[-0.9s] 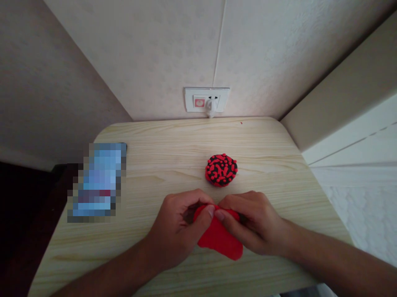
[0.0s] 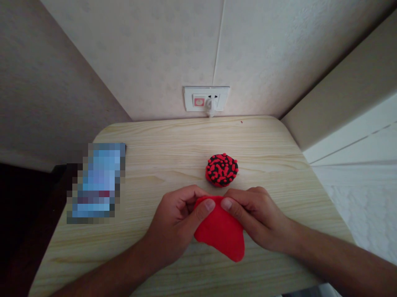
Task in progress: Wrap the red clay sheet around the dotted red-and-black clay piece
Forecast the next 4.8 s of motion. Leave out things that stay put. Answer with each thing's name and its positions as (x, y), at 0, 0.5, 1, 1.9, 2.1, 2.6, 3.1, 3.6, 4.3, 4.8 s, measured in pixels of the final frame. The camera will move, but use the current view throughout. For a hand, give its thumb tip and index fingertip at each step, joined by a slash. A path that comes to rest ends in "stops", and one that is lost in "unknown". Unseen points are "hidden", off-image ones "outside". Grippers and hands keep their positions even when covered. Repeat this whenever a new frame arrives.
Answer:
red clay sheet: (220, 227) (217, 228) (217, 223) (218, 231) (219, 235) (220, 235) (221, 233) (220, 232) (214, 221) (220, 223)
left hand: (218, 202)/(215, 213) (220, 205)/(214, 212) (213, 199)/(221, 207) (216, 203)/(218, 217) (216, 206)/(216, 219) (217, 205)/(216, 222) (218, 208)/(219, 217) (217, 204)/(219, 208) (211, 196)/(213, 200) (220, 207)/(218, 212)
right hand: (221, 206)/(235, 223) (220, 212)/(237, 226) (218, 209)/(232, 221) (219, 212)/(228, 224) (221, 214)/(232, 228) (221, 210)/(231, 226) (223, 212)/(225, 222) (221, 211)/(220, 220) (220, 202)/(218, 215) (217, 212)/(223, 221)

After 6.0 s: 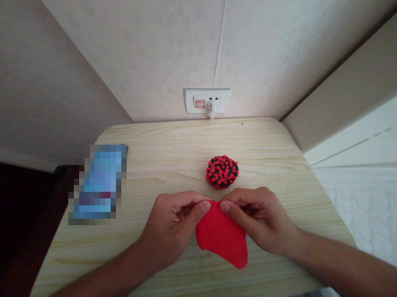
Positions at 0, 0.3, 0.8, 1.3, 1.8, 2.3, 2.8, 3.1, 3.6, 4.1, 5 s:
red clay sheet: (221, 233) (219, 235) (217, 230) (214, 228) (212, 228) (218, 226) (221, 238) (222, 241) (216, 231) (216, 234) (218, 222)
left hand: (212, 204)/(216, 216) (215, 201)/(215, 213) (221, 211)/(212, 210) (218, 206)/(212, 210) (218, 207)/(211, 204) (220, 207)/(217, 213) (215, 204)/(208, 234) (217, 206)/(209, 232) (212, 200)/(207, 223) (219, 209)/(217, 220) (219, 204)/(220, 212)
right hand: (221, 206)/(222, 223) (220, 210)/(218, 218) (221, 209)/(222, 218) (220, 211)/(229, 227) (221, 216)/(231, 230) (224, 209)/(238, 227) (222, 214)/(240, 231) (221, 216)/(239, 232) (218, 220)/(231, 230) (216, 228)/(232, 233) (227, 220)/(243, 230)

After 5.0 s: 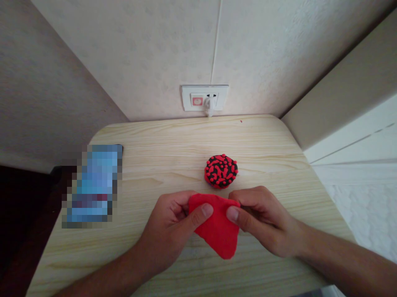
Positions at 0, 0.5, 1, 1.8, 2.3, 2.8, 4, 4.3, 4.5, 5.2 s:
red clay sheet: (216, 224) (221, 242) (223, 236) (214, 226) (211, 222) (217, 211) (217, 217) (220, 213) (220, 212) (221, 205)
left hand: (217, 206)/(219, 214) (218, 220)/(207, 238) (217, 214)/(214, 236) (199, 197)/(198, 226) (216, 205)/(219, 216) (218, 208)/(219, 211) (215, 206)/(213, 217) (214, 204)/(218, 205) (213, 204)/(220, 202) (205, 194)/(213, 195)
right hand: (226, 222)/(243, 231) (220, 234)/(241, 238) (220, 226)/(238, 231) (221, 221)/(238, 238) (222, 210)/(237, 233) (219, 222)/(219, 224) (216, 220)/(212, 213) (217, 216)/(215, 204) (219, 212)/(213, 203) (223, 197)/(223, 203)

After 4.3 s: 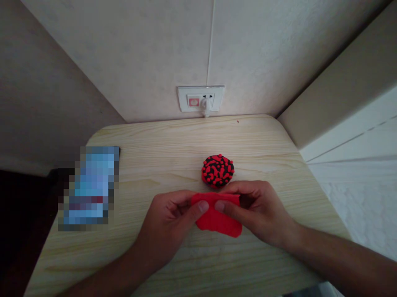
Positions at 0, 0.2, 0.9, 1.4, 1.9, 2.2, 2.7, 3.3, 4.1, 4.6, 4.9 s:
red clay sheet: (216, 213) (217, 212) (217, 205) (210, 206) (207, 208) (209, 205) (216, 211) (216, 210) (220, 205) (218, 204) (218, 209)
left hand: (211, 204)/(215, 205) (210, 204)/(217, 202) (202, 194)/(209, 195) (208, 202)/(207, 197) (209, 200)/(204, 205) (212, 201)/(213, 203) (217, 210)/(219, 208) (212, 207)/(219, 209) (210, 200)/(220, 206) (209, 201)/(209, 204) (219, 210)/(216, 203)
right hand: (213, 215)/(212, 204) (215, 212)/(210, 203) (220, 196)/(219, 202) (218, 200)/(216, 206) (217, 203)/(212, 204) (220, 199)/(218, 199) (215, 218)/(217, 209) (215, 213)/(210, 204) (218, 201)/(212, 201) (217, 203)/(213, 202) (214, 212)/(209, 203)

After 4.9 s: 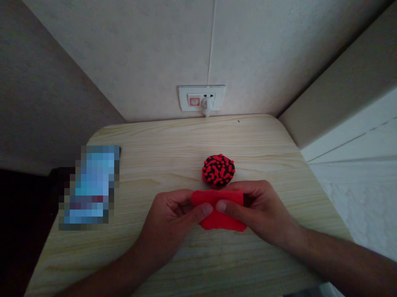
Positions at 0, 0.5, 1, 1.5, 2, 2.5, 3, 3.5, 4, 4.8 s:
red clay sheet: (218, 210) (218, 211) (217, 213) (213, 214) (210, 217) (205, 207) (207, 205) (216, 207) (220, 206) (217, 205)
left hand: (219, 211)/(217, 203) (221, 219)/(217, 211) (217, 214)/(213, 211) (217, 214)/(208, 209) (215, 209)/(211, 210) (207, 200)/(204, 204) (213, 204)/(213, 204) (219, 212)/(222, 208) (214, 203)/(224, 205) (208, 198)/(215, 197)
right hand: (214, 213)/(210, 204) (214, 218)/(215, 213) (215, 216)/(211, 215) (217, 216)/(212, 216) (216, 213)/(214, 214) (219, 209)/(209, 198) (219, 205)/(211, 194) (217, 217)/(222, 213) (217, 212)/(216, 209) (220, 204)/(215, 210)

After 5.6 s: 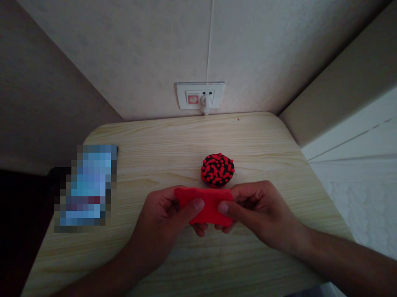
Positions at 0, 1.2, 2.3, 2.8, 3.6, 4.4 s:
red clay sheet: (206, 205) (210, 207) (213, 207) (214, 210) (217, 203) (218, 197)
left hand: (207, 203)/(210, 204) (217, 210)/(213, 209) (217, 215)/(219, 226) (213, 213)/(225, 232) (207, 204)/(208, 244) (201, 198)/(198, 242)
right hand: (218, 215)/(213, 218) (212, 222)/(216, 220) (214, 218)/(227, 247) (213, 215)/(224, 240) (219, 201)/(232, 235) (222, 191)/(232, 227)

